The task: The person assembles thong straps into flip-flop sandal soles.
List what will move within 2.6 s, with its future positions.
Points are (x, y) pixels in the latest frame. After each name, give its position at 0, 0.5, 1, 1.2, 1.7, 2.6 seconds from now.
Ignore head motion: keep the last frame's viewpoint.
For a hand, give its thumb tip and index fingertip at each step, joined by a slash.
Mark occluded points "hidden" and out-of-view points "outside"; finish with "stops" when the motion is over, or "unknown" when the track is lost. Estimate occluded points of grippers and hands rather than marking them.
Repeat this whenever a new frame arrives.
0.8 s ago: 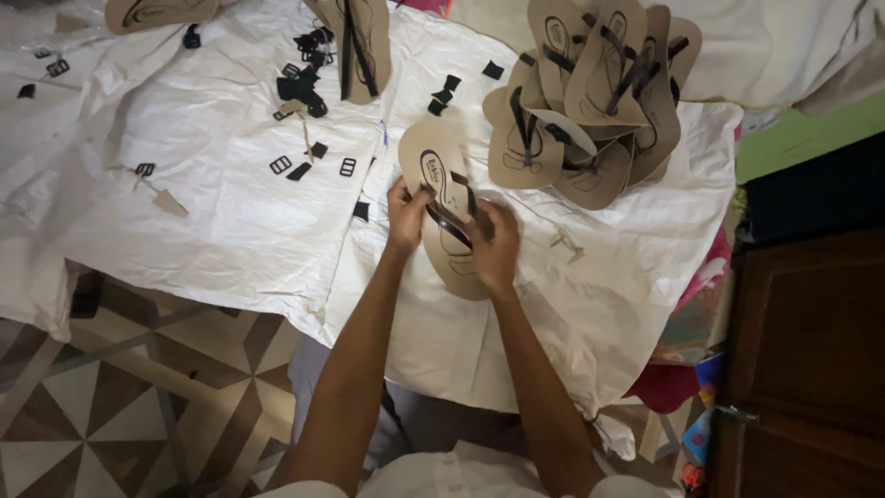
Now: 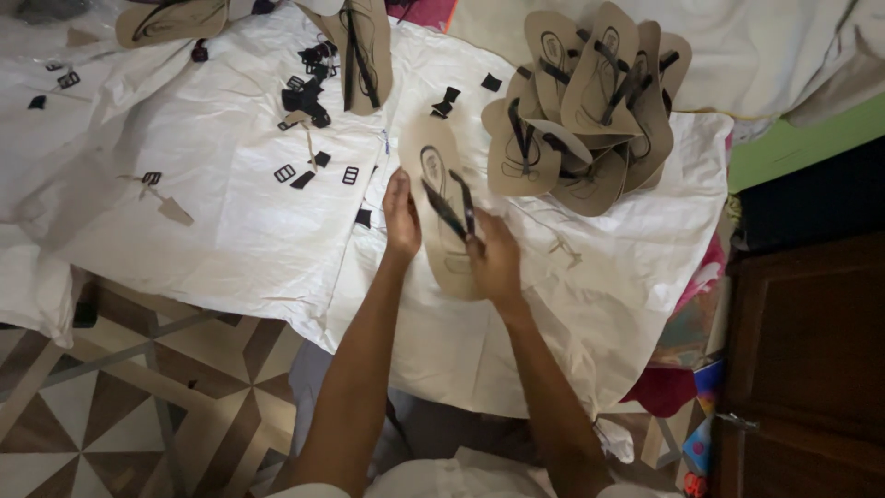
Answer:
tan flip-flop with black strap: (447, 209) (604, 69) (566, 88) (563, 89) (556, 94) (556, 94)
left hand: (402, 178)/(409, 163) (401, 175)/(415, 162) (401, 178)/(414, 166) (403, 179)/(416, 167) (400, 182)/(413, 171) (383, 90)/(371, 71)
right hand: (473, 237)/(475, 208) (624, 88)/(642, 64) (583, 119)/(594, 104) (577, 119)/(588, 101) (440, 200)/(444, 180) (434, 203)/(439, 190)

